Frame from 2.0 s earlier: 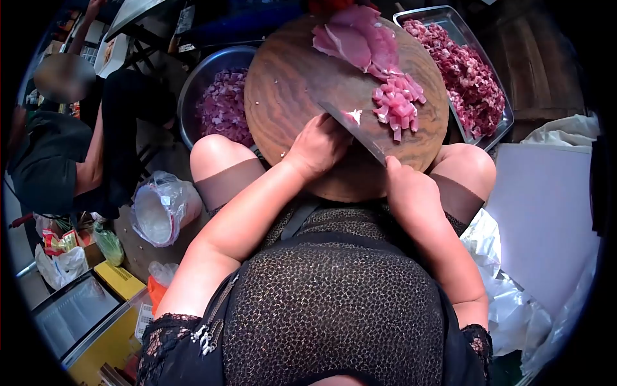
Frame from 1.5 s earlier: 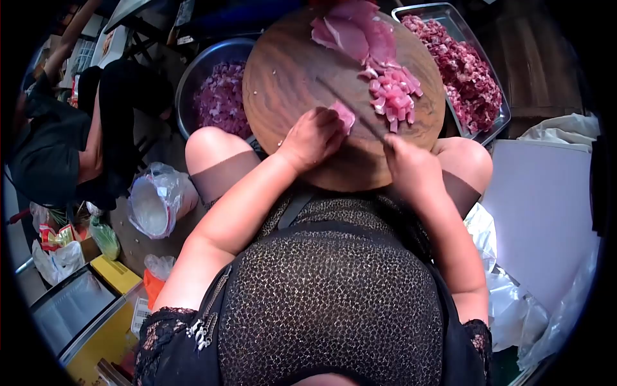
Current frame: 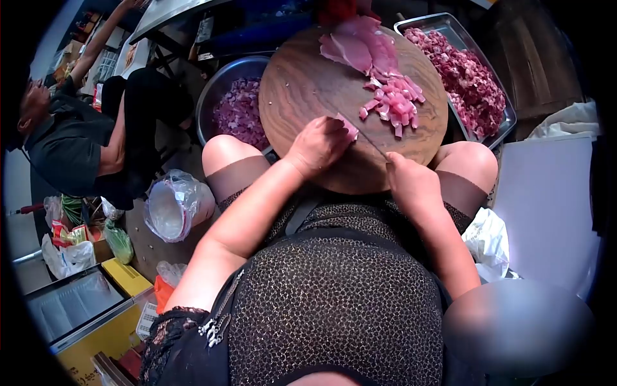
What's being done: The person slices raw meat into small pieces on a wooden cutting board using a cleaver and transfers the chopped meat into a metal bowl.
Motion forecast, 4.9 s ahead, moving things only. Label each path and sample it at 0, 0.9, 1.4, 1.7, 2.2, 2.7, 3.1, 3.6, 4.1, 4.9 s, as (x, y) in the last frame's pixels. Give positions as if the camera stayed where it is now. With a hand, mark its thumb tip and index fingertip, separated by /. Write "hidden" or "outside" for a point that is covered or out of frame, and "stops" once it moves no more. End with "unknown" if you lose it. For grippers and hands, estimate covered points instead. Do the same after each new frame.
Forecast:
steel cleaver with wooden handle: (364, 136) (355, 138) (339, 95) (353, 147) (337, 99) (322, 135) (335, 143) (321, 111) (317, 149) (306, 126)
raw meat slice with fatty tip: (344, 131) (340, 139) (337, 140) (335, 143) (334, 145) (325, 150) (328, 146) (326, 156) (317, 156) (319, 164)
left hand: (346, 144)/(352, 134) (339, 144)/(342, 133) (336, 143)/(338, 131) (336, 151)/(346, 139) (332, 150)/(335, 137) (333, 156)/(338, 143) (328, 163)/(333, 149) (328, 167)/(332, 152) (325, 166)/(332, 155) (317, 168)/(321, 159)
right hand: (392, 166)/(393, 159) (387, 163)/(387, 161) (365, 129)/(369, 125) (386, 171)/(386, 167) (367, 133)/(366, 125) (357, 158)/(361, 156) (375, 172)/(377, 167) (353, 140)/(357, 136) (350, 170)/(357, 169) (339, 150)/(345, 146)

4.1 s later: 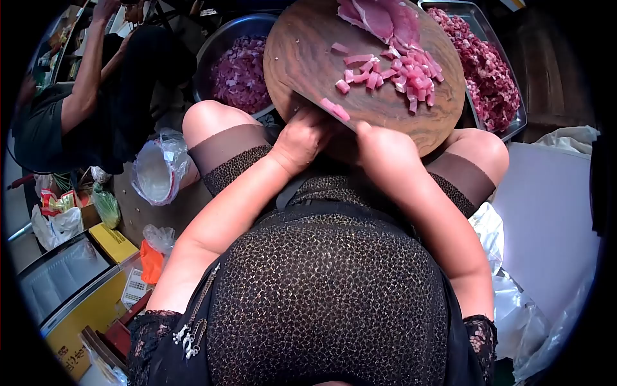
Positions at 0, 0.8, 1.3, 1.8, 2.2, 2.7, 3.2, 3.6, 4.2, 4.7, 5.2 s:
steel cleaver with wooden handle: (326, 112) (317, 85) (330, 121) (358, 82) (332, 117) (422, 70) (460, 53) (397, 100) (399, 87) stops
oblong raw meat slice: (350, 14) (350, 14) (350, 14) (350, 14) (350, 14) (350, 14) (350, 10) outside (343, 102) (350, 102) (345, 107)
left hand: (333, 132)/(342, 120) (324, 132)/(329, 124) (318, 133)/(327, 127) (329, 123)/(320, 109) (328, 123)/(331, 111) (349, 73)/(334, 37) (393, 32)/(394, 11) outside (336, 93)/(310, 92) (345, 119)/(340, 113) (332, 77)/(339, 65)
right hand: (361, 140)/(368, 139) (351, 116)/(358, 112) (368, 152)/(376, 154) (387, 121)/(392, 118) (364, 146)/(366, 148) (436, 106)/(435, 105) (455, 77)/(454, 83) (421, 126)/(419, 127) (414, 114)/(416, 117) (411, 117)/(416, 120) (412, 121)/(414, 121)

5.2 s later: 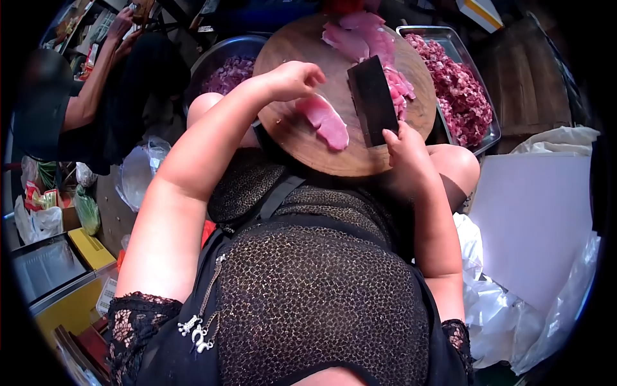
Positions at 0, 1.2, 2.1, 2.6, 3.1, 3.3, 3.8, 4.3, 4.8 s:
steel cleaver with wooden handle: (373, 102) (381, 165) (382, 122) (342, 101) (349, 113) (332, 94) (346, 115) (338, 116) (336, 90)
oblong raw meat slice: (323, 121) (325, 119) (333, 117) (336, 107) (339, 111) (334, 107) (334, 113) (330, 118) (326, 119)
left hand: (312, 93)/(320, 83) (309, 98)/(303, 96) (319, 141)/(325, 132) (340, 121)/(348, 111) (339, 126)/(344, 113) (339, 126)/(344, 114) (334, 129)/(341, 117) (331, 126)/(332, 117) (322, 126)/(326, 116)
right hand: (384, 133)/(386, 133) (411, 199)/(419, 204) (400, 165)/(401, 159) (373, 137)/(373, 135) (387, 149)/(387, 150) (365, 127)/(365, 129) (378, 150)/(379, 149) (375, 151)/(377, 151) (361, 127)/(366, 124)

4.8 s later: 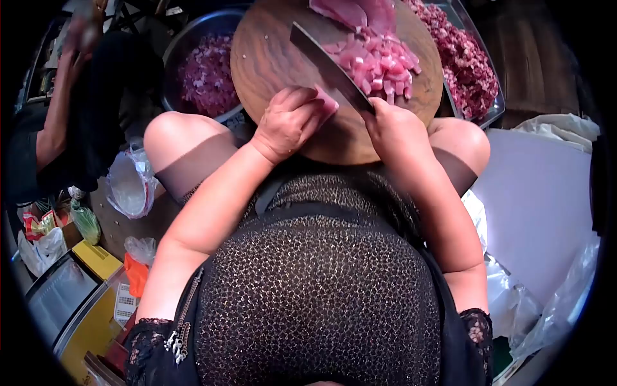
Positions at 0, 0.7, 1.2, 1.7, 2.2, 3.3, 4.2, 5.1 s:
steel cleaver with wooden handle: (334, 70) (323, 71) (301, 93) (307, 108) (317, 124) (297, 62) (299, 114) (435, 54)
oblong raw meat slice: (323, 106) (318, 107) (310, 109) (306, 119) (309, 123) (304, 123) (298, 124) hidden
left hand: (319, 113)/(322, 101) (319, 123)/(322, 110) (318, 128)/(326, 112) (314, 130)/(321, 115) (304, 133)/(319, 118) (302, 128)/(298, 121) (289, 134)/(291, 123) (333, 46)/(315, 21)
right hand: (366, 114)/(371, 109) (361, 114)/(362, 110) (343, 121)/(346, 118) (350, 138)/(353, 139) (363, 157)/(364, 154) (329, 104)/(336, 99) (344, 148)/(351, 144) (444, 97)/(442, 92)

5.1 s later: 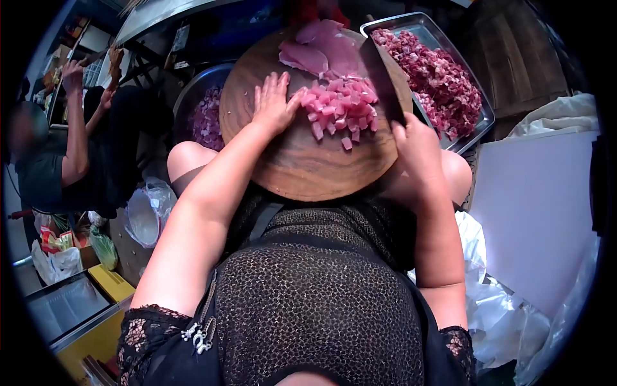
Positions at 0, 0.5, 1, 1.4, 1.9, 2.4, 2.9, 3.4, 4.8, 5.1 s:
steel cleaver with wooden handle: (384, 82) (340, 122) (379, 119) (362, 151) (271, 123) (163, 73) (383, 23) (394, 48) (271, 138) (304, 143)
raw meat slice with white sinew: (304, 58) (304, 58) (304, 58) (304, 58) (304, 58) (304, 58) (304, 58) (308, 59) (296, 138) (291, 140)
pile of diced raw meat: (339, 107) (330, 126) (316, 130) (310, 129) (257, 112) (154, 122) hidden hidden hidden hidden
left hand: (301, 95)/(284, 74) (314, 98)/(315, 82) (305, 96)/(303, 81) (303, 90)/(306, 82) (265, 104)/(253, 88) (133, 94)/(149, 100) (218, 79)/(219, 71) (312, 63)/(317, 58) (263, 119)/(263, 113) (262, 120)/(262, 110)
right hand: (398, 122)/(399, 117) (372, 156)/(371, 153) (382, 148)/(381, 155) (360, 176)/(363, 182) (268, 145)/(274, 152) (175, 93)/(176, 90) (392, 66)/(394, 69) (390, 70)/(394, 74) (308, 161)/(320, 162) (353, 174)/(359, 177)

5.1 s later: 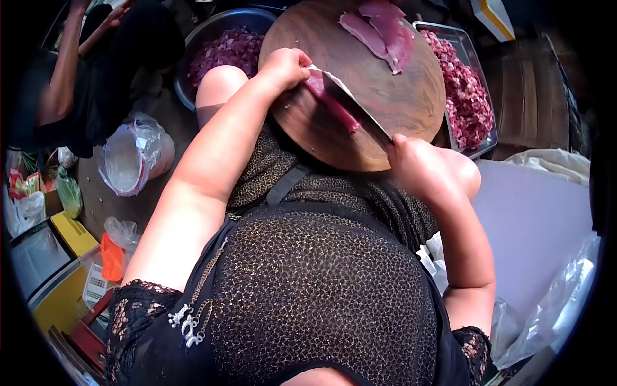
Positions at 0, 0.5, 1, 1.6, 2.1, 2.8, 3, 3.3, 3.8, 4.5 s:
steel cleaver with wooden handle: (355, 110) (404, 123) (418, 121) (381, 88) (382, 84) (378, 96) (359, 81) (374, 90) (361, 69) (367, 103)
raw meat slice with white sinew: (332, 102) (350, 102) (357, 100) (369, 78) (367, 85) (363, 87) (360, 87) (360, 93) (357, 93) (351, 101)
left hand: (309, 73)/(308, 64) (343, 78)/(343, 73) (330, 131)/(339, 123) (369, 92)/(379, 83) (363, 98)/(371, 88) (361, 102)/(369, 88) (359, 105)/(369, 91) (355, 109)/(363, 96) (352, 114)/(362, 99) (345, 120)/(357, 105)
right hand: (398, 153)/(402, 157) (419, 158)/(421, 166) (427, 160)/(423, 161) (408, 126)/(409, 127) (405, 117)/(406, 114) (409, 128)/(411, 131) (389, 114)/(388, 112) (402, 120)/(400, 116) (389, 106)/(390, 106) (397, 134)/(396, 130)

